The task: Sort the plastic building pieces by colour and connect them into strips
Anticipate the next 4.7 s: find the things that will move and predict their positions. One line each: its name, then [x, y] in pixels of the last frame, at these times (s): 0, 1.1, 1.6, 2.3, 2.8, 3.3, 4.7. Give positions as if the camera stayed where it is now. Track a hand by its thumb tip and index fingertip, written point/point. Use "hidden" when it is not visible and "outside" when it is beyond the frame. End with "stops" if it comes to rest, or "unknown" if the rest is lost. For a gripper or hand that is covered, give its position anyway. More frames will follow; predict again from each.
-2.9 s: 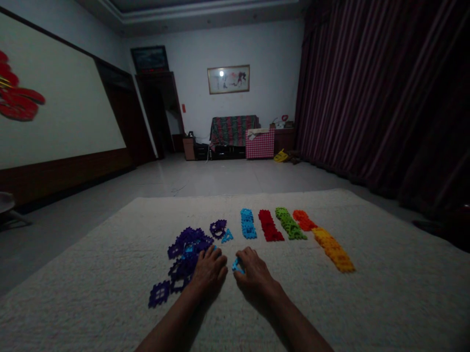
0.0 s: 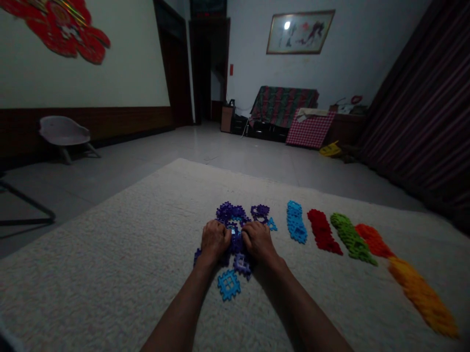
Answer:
light blue square piece: hidden [252, 226] [264, 266] [301, 239] [297, 234] hidden hidden
right hand: [243, 231]/[241, 231] [261, 224]/[259, 229] [281, 266]/[278, 257] [292, 237]/[303, 231] [285, 237]/[288, 228] [244, 233]/[239, 229] [270, 228]/[266, 226]

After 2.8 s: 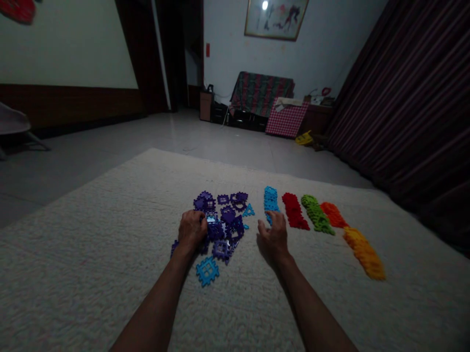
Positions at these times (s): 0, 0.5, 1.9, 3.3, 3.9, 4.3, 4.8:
light blue square piece: hidden hidden [240, 216] [278, 224] [276, 221] hidden hidden
right hand: [261, 221]/[264, 212] [222, 221]/[219, 218] [247, 213]/[244, 212] [273, 228]/[277, 216] [262, 231]/[258, 223] [246, 229]/[240, 220] [258, 227]/[254, 221]

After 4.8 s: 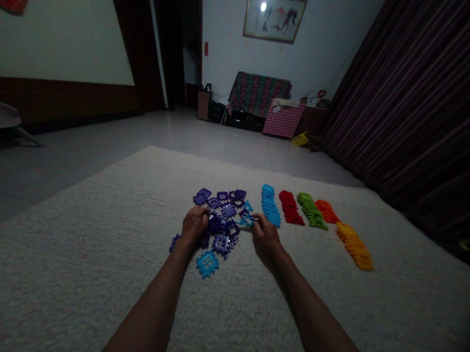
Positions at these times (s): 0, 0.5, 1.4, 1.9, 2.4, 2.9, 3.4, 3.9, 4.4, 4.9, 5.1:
light blue triangle piece: [248, 206] [248, 206] [261, 216] [278, 243] [278, 239] [278, 236] [275, 223] hidden hidden hidden hidden
light blue triangle piece: [245, 223] [251, 229] [254, 229] [254, 229] [254, 229] [254, 229] [254, 229] [254, 228] [253, 230] [277, 227] [276, 228]
right hand: [256, 222]/[252, 217] [261, 225]/[256, 223] [264, 215]/[265, 215] [286, 233]/[284, 228] unknown

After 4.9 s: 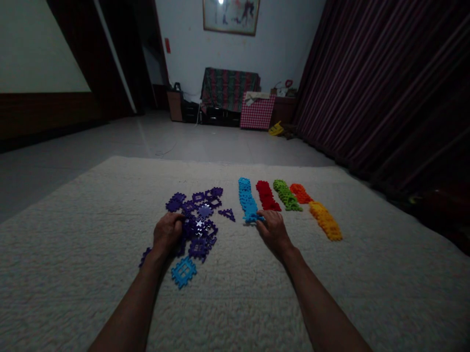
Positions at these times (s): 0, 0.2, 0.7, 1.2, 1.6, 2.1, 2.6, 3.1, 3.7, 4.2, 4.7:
light blue square lattice piece: [184, 272] [184, 272] [184, 272] [182, 272] [190, 277] [248, 231] [252, 218] hidden hidden hidden hidden
pile of purple pieces: [195, 223] [195, 223] [195, 223] [195, 223] [198, 220] [206, 217] stops
left hand: [178, 221]/[184, 218] [178, 221]/[184, 218] [170, 218]/[179, 211] [163, 236]/[164, 230] [184, 231]/[185, 223] [205, 219]/[205, 213] [228, 217]/[234, 206] [237, 200]/[243, 199] [242, 204]/[246, 198] [244, 209]/[249, 204] [247, 212]/[252, 204]
right hand: [258, 221]/[256, 215] [258, 222]/[256, 217] [233, 242]/[226, 238] [179, 287]/[181, 271] [192, 284]/[188, 269] [251, 239]/[247, 225] [254, 226]/[252, 213] [261, 219]/[261, 211] [256, 221]/[256, 211] [257, 221]/[257, 214] [258, 220]/[257, 217]

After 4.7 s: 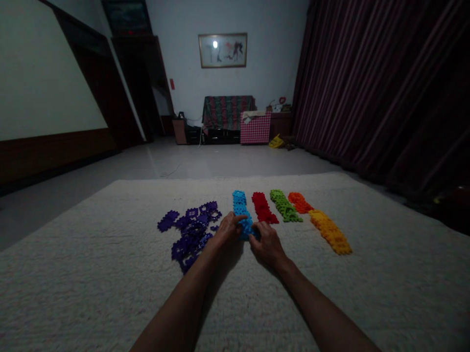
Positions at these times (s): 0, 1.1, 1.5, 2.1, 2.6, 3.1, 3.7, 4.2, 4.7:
right hand: [252, 235]/[251, 232] [255, 235]/[252, 233] [255, 235]/[252, 233] [255, 234]/[252, 233] [255, 233]/[252, 232] [253, 234]/[252, 233] [253, 234]/[251, 234] [219, 258]/[211, 246] [198, 235]/[207, 219]

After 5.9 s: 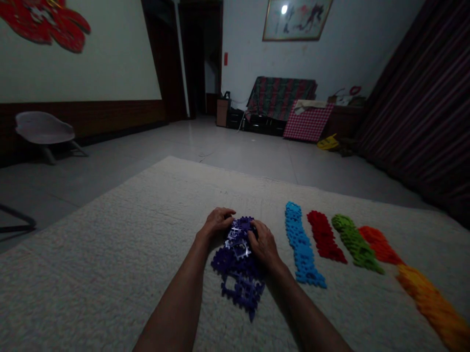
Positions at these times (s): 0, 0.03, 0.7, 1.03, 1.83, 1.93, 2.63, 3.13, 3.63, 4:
pile of purple pieces: [238, 260] [238, 262] [241, 277] [241, 277] [235, 260] [235, 256] stops
left hand: [232, 219]/[236, 214] [232, 219]/[235, 214] [235, 220]/[240, 216] [228, 224]/[230, 217] [232, 227]/[232, 220] [234, 225]/[234, 218] [232, 218]/[234, 217] [230, 217]/[232, 215] [279, 235]/[286, 225] [289, 238]/[291, 224]
right hand: [251, 231]/[248, 223] [251, 233]/[248, 224] [254, 237]/[252, 230] [260, 321]/[263, 268] [235, 293]/[244, 251] [235, 285]/[245, 246] [270, 255]/[266, 240] [298, 252]/[316, 239] [293, 278]/[309, 251] [295, 268]/[306, 245]

